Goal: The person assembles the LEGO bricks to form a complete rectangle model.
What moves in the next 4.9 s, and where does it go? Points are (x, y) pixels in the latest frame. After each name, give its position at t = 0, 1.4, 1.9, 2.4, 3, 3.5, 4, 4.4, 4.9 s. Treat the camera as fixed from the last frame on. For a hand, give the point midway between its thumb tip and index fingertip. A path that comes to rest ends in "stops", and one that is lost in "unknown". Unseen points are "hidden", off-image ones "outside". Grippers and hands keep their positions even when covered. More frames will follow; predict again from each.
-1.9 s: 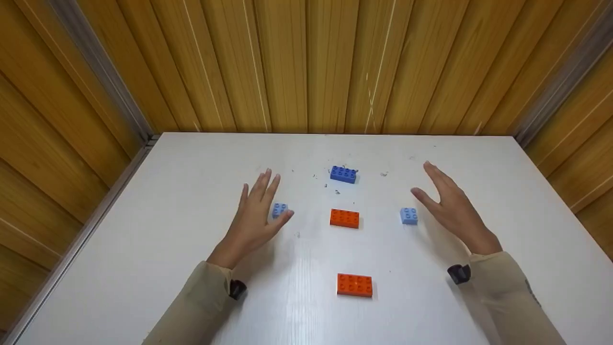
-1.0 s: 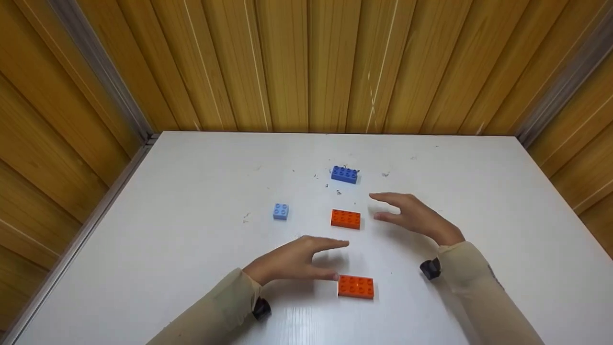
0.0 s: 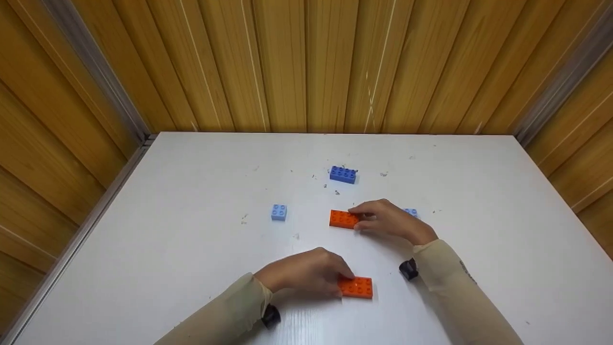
orange flat LEGO plate: (355, 287) (343, 272) (336, 264) (332, 258) (330, 252) (331, 249) stops
orange flat LEGO plate: (345, 219) (350, 222) (355, 225) (357, 230) (361, 234) (361, 238) (361, 241) (362, 244) (362, 247)
left hand: (353, 291) (340, 274) (335, 269) (330, 262) (329, 256) (329, 252) stops
right hand: (357, 223) (363, 227) (367, 231) (370, 235) (373, 241) (375, 244) (375, 248) stops

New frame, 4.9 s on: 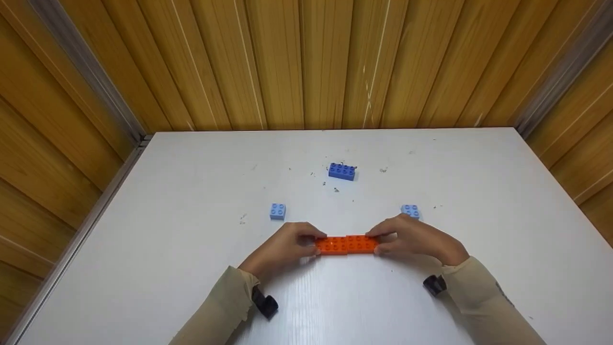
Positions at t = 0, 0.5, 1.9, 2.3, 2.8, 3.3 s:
right hand: (376, 250) (377, 251) (376, 247) (374, 232) (373, 210) (366, 198)

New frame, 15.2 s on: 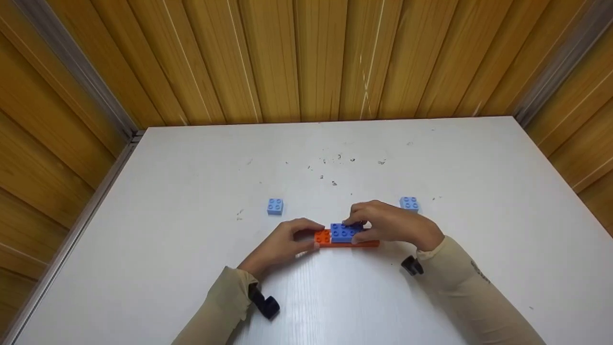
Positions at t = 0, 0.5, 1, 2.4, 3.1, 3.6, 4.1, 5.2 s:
left hand: (327, 240) (328, 239) (328, 240) (339, 236) stops

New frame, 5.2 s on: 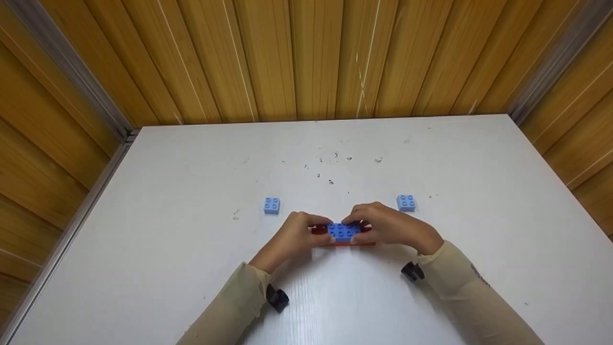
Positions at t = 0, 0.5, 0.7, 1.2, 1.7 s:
right hand: (352, 238) (353, 237) (353, 237) (358, 233) (369, 224)

